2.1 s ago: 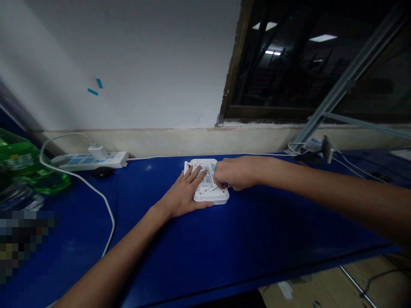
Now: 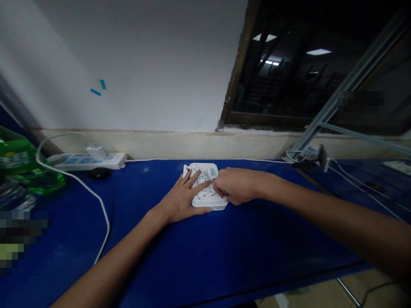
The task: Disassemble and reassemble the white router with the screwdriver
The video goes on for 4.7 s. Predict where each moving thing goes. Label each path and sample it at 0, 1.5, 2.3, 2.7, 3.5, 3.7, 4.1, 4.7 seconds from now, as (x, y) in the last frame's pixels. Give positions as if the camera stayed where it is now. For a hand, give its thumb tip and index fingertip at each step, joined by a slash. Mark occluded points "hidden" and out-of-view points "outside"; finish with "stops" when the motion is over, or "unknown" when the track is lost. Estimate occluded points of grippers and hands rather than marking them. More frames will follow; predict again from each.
white router: (206, 186) (193, 187) stops
screwdriver with translucent purple handle: (224, 193) (229, 181) (219, 177) (219, 179) (220, 181) stops
left hand: (210, 212)/(212, 181) (203, 207)/(204, 180) stops
right hand: (229, 196)/(225, 197) (226, 187)/(222, 187) (222, 174)/(217, 162) (223, 172)/(214, 162) (222, 174)/(214, 164) (221, 174)/(215, 166) (220, 177)/(213, 169) (219, 179)/(215, 174)

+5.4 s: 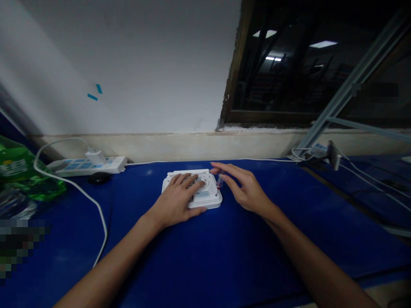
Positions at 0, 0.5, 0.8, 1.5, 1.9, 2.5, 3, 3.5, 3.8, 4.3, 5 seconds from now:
left hand: (206, 210)/(205, 183) (206, 210)/(205, 184) (206, 211)/(205, 183) (206, 211)/(205, 184) (206, 211)/(205, 184) (205, 210)/(206, 183) (206, 211)/(205, 183) (205, 210)/(205, 183) (205, 210)/(205, 183) (205, 209)/(205, 184) (202, 212)/(198, 173)
right hand: (222, 177)/(212, 164) (222, 179)/(212, 166) (219, 179)/(216, 161) (222, 178)/(213, 163) (222, 176)/(213, 162) (220, 180)/(211, 163) (214, 182)/(213, 167) (216, 183)/(213, 172) (221, 182)/(211, 167) (221, 181)/(213, 165) (219, 184)/(212, 169)

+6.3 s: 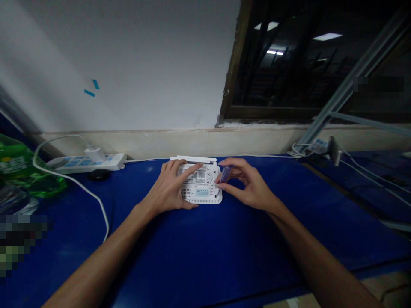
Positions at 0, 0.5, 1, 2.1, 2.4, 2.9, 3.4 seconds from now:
screwdriver with translucent purple handle: (223, 178) (220, 187) (220, 193) (218, 195) (219, 183) stops
left hand: (196, 203)/(201, 165) (195, 201)/(200, 166) (196, 201)/(200, 166) (196, 201)/(199, 164) (199, 207)/(199, 162) (203, 208)/(209, 183) (206, 206)/(214, 186)
right hand: (221, 187)/(220, 164) (220, 193)/(215, 186) (219, 197)/(213, 191) (221, 198)/(214, 195) (215, 192)/(212, 176) (222, 181)/(217, 170) (224, 177)/(218, 169)

